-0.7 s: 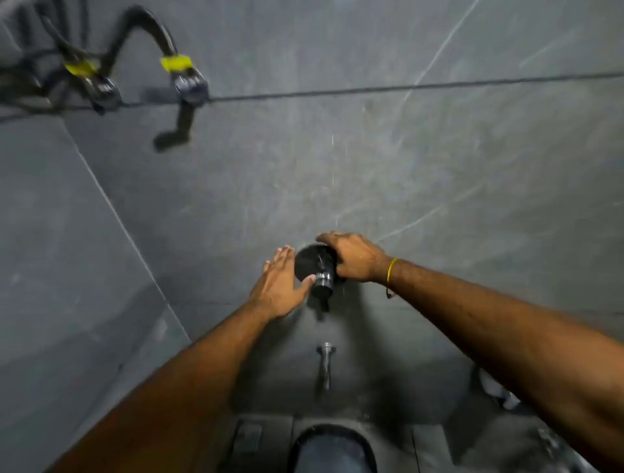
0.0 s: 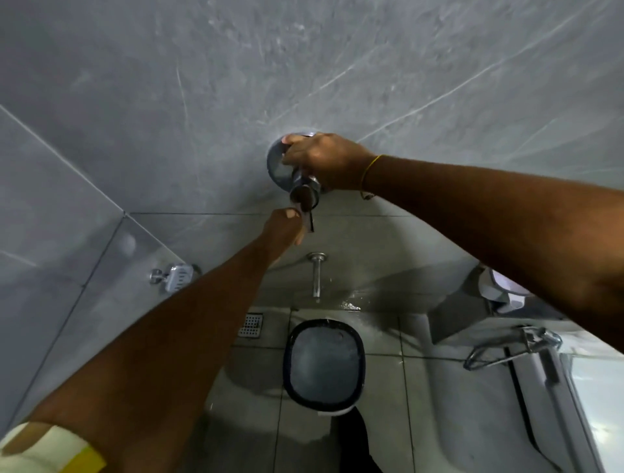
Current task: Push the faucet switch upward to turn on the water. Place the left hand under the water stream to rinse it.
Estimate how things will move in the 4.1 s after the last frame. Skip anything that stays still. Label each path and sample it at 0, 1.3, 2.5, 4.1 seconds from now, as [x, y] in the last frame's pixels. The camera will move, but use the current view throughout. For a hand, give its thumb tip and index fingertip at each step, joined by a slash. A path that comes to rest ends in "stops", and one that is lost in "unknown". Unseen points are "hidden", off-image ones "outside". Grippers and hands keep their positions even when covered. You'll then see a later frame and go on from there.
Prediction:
left hand: [300, 225]/[303, 232] [308, 245]/[288, 205] [316, 250]/[293, 211] [307, 249]/[285, 212]
right hand: [300, 174]/[285, 161] [302, 173]/[292, 165] [297, 166]/[308, 166] [316, 171]/[328, 164]

